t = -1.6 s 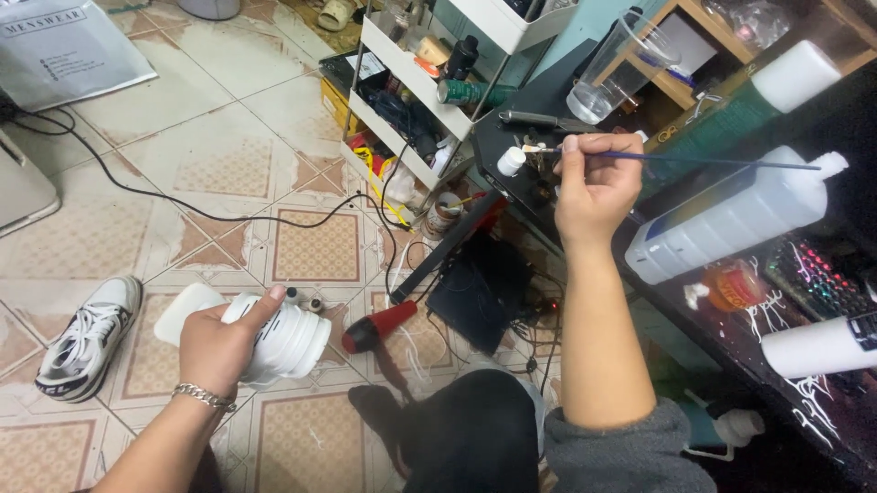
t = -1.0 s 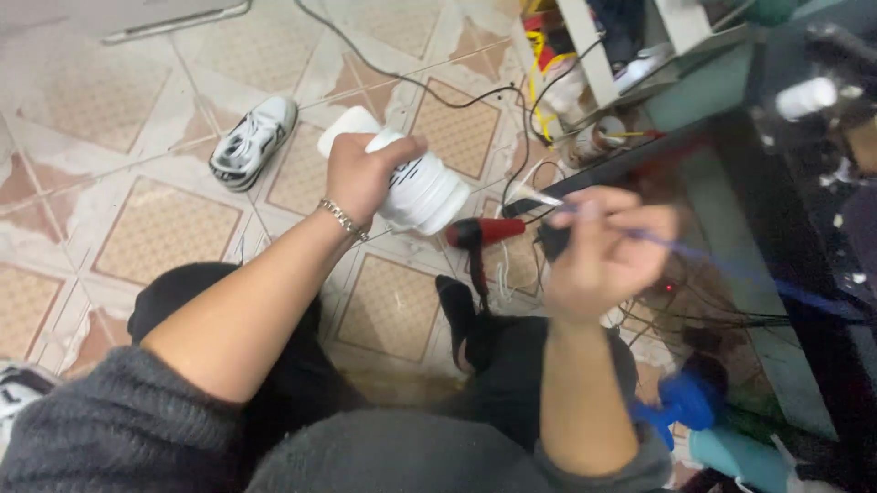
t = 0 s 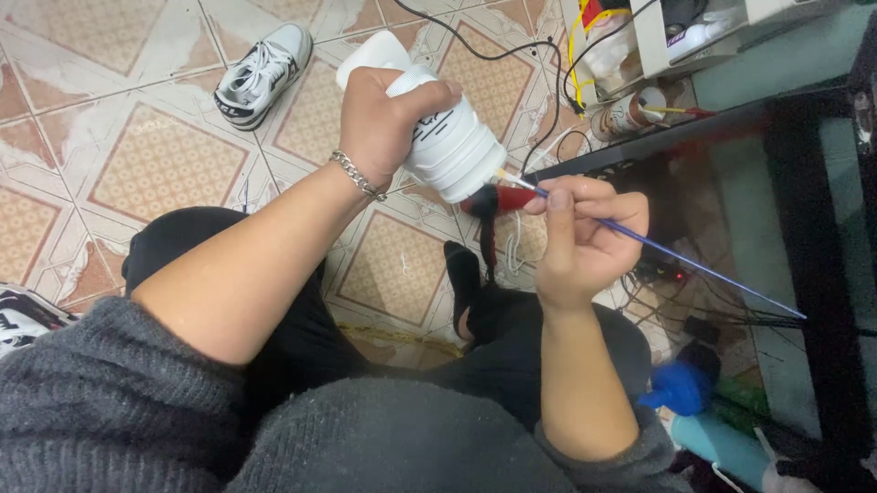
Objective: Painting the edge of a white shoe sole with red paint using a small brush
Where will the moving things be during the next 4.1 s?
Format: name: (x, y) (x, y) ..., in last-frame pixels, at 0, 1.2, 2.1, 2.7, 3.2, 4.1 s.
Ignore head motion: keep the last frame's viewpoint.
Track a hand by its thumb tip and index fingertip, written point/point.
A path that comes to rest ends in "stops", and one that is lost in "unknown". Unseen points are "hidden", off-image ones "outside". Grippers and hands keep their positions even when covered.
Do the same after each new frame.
thin blue paintbrush: (650, 244) (658, 267) (637, 282) (612, 291) (644, 274) (655, 257)
left hand: (445, 94)/(444, 108) (451, 95)/(447, 107) (459, 105)/(452, 112) (458, 107)/(445, 124) (458, 110)/(446, 127) (463, 115)/(449, 125)
right hand: (558, 196)/(593, 208) (558, 202)/(592, 219) (512, 212)/(545, 225) (493, 216)/(521, 232) (528, 205)/(559, 220) (528, 205)/(557, 214)

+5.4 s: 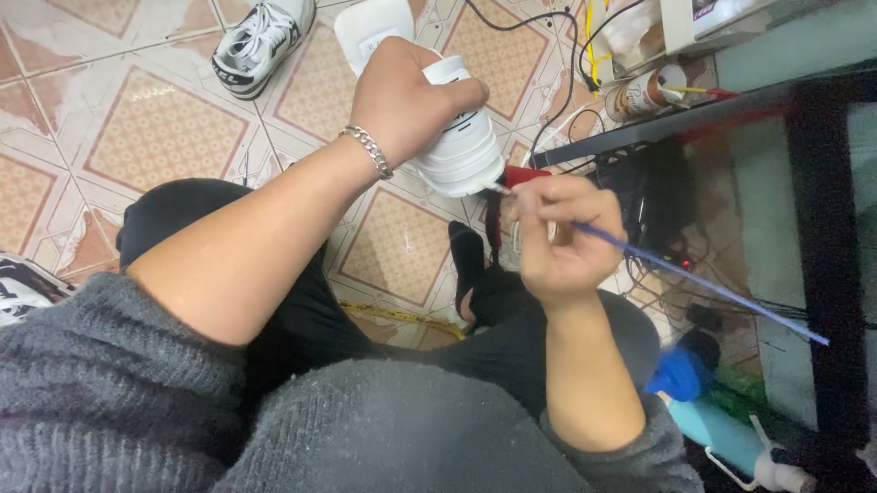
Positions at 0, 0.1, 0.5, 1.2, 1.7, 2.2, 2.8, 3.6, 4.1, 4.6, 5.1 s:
thin blue paintbrush: (658, 262) (671, 241) (675, 231) (672, 230) (683, 227) (683, 215) (675, 221) (678, 228) (669, 243) (667, 230) (669, 203)
left hand: (473, 94)/(458, 110) (475, 94)/(459, 105) (475, 98)/(460, 108) (475, 99)/(461, 110) (475, 98)/(463, 107) (475, 96)/(464, 104) (475, 100)/(461, 110) (469, 88)/(449, 106) (466, 82)/(446, 105) stops
right hand: (522, 202)/(554, 213) (545, 184)/(575, 195) (556, 179)/(588, 191) (547, 189)/(585, 199) (564, 178)/(597, 189) (562, 182)/(596, 197) (548, 191)/(584, 201) (551, 179)/(587, 192) (536, 184)/(566, 193) (531, 190)/(569, 196) (550, 163)/(584, 173)

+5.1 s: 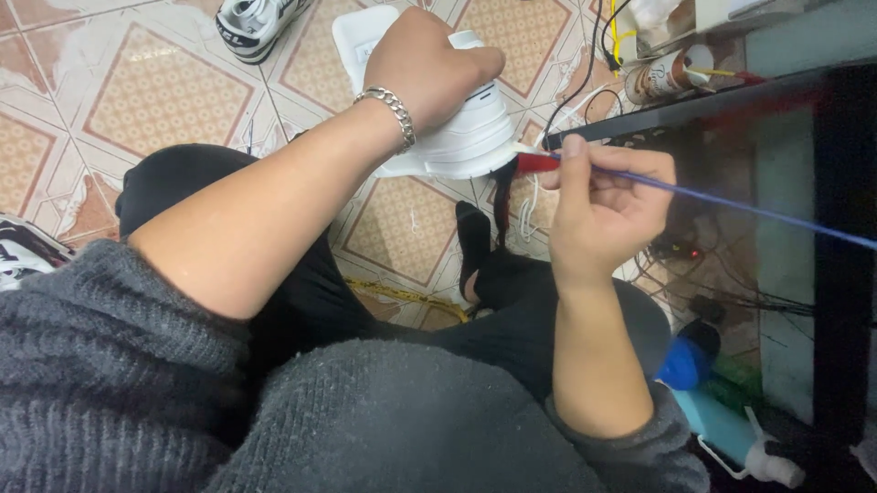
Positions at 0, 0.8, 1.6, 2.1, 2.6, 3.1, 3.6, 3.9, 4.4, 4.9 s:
white unlaced sneaker: (452, 112) (458, 103) (478, 92) (482, 93) (478, 96) (480, 93) (474, 102) (426, 111) (412, 99) (447, 87)
thin blue paintbrush: (696, 194) (691, 203) (718, 221) (704, 252) (723, 241) (728, 246) (803, 259) outside outside outside
left hand: (488, 60)/(458, 77) (498, 61)/(475, 74) (505, 68)/(492, 78) (506, 64)/(495, 78) (507, 70)/(493, 84) (510, 67)/(497, 81) (497, 77)/(477, 86) (460, 92)/(421, 105) (410, 39)/(410, 79) (432, 99)/(426, 90)
right hand: (572, 147)/(608, 159) (562, 159)/(603, 174) (603, 155)/(643, 176) (556, 183)/(608, 198) (593, 169)/(639, 190) (588, 163)/(635, 184) (718, 164)/(752, 189) outside outside outside

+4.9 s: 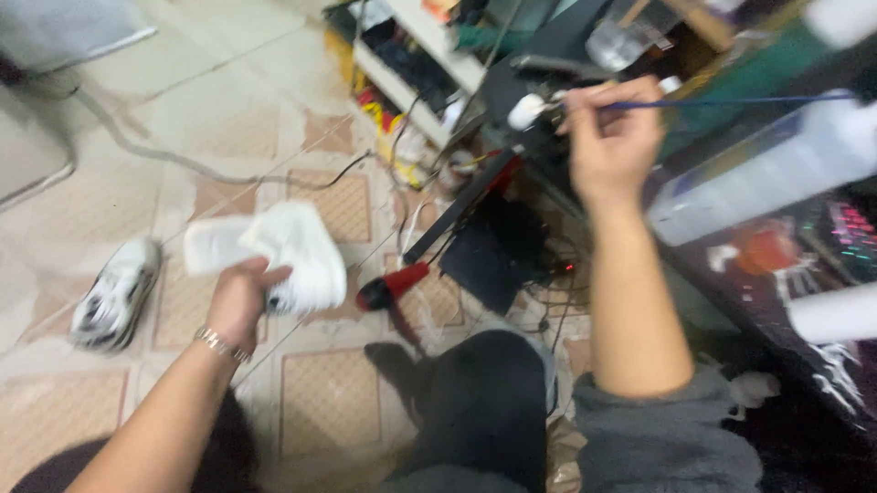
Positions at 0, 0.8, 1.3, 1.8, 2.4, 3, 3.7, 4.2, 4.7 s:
white unlaced sneaker: (290, 256) (335, 197) (330, 205) (325, 207) (319, 212) (325, 217) (323, 207) (318, 209) (314, 211)
thin blue paintbrush: (699, 101) (637, 88) (618, 102) (586, 125) (389, 278) (451, 269) (501, 247) (486, 260) (477, 286)
left hand: (281, 273)/(277, 268) (289, 285)/(290, 279) (281, 282)/(292, 270) (284, 277)/(292, 259) (289, 280)/(293, 264) (289, 283)/(291, 263) (280, 287)/(279, 266) (282, 281)/(284, 252) (285, 278)/(283, 249)
right hand: (571, 97)/(603, 100) (657, 93)/(637, 105) unknown

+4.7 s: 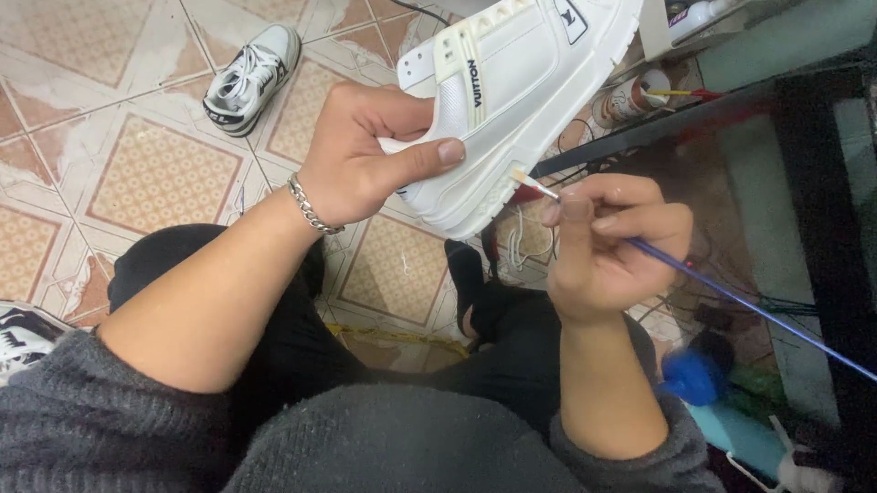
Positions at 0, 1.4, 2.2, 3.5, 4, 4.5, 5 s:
white unlaced sneaker: (521, 89) (511, 96) (505, 94) (492, 115) (476, 104) (487, 76) (501, 86)
thin blue paintbrush: (696, 277) (685, 277) (681, 273) outside outside outside outside
left hand: (451, 156)/(461, 122) (454, 152)/(464, 123) (451, 145)/(461, 119) (424, 148)/(434, 139) (433, 172)/(454, 119) (429, 125)/(442, 102) (440, 118)/(447, 114)
right hand: (568, 200)/(618, 224) (551, 201)/(602, 228) (537, 209)/(588, 229) outside outside outside outside

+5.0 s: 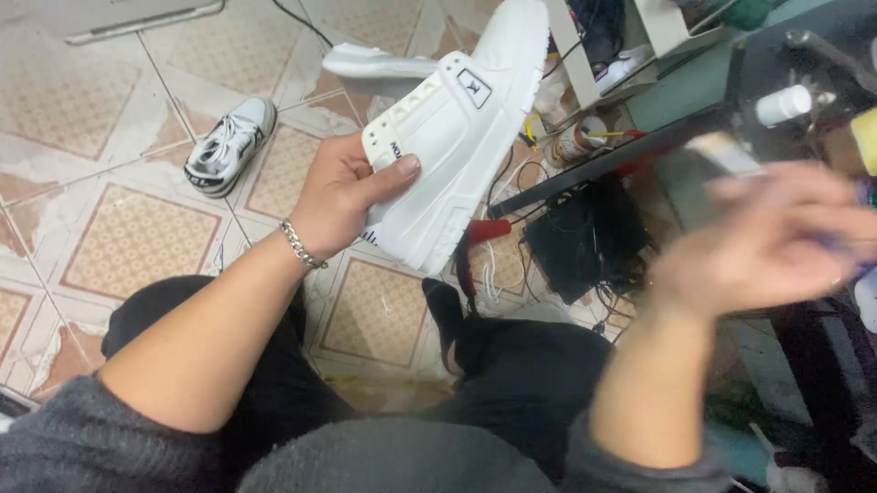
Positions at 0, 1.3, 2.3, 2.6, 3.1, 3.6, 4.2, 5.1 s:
white unlaced sneaker: (459, 141) (447, 158) stops
thin blue paintbrush: (815, 233) (628, 288) (619, 286) (611, 298) (609, 329) (620, 327) (615, 303) (628, 285)
right hand: (784, 173)/(794, 193) (508, 231)/(544, 247) (499, 229)/(536, 244) (486, 234)/(523, 248) (478, 242)/(515, 260) (494, 238)/(529, 257) (496, 230)/(532, 246) (519, 221)/(548, 240)

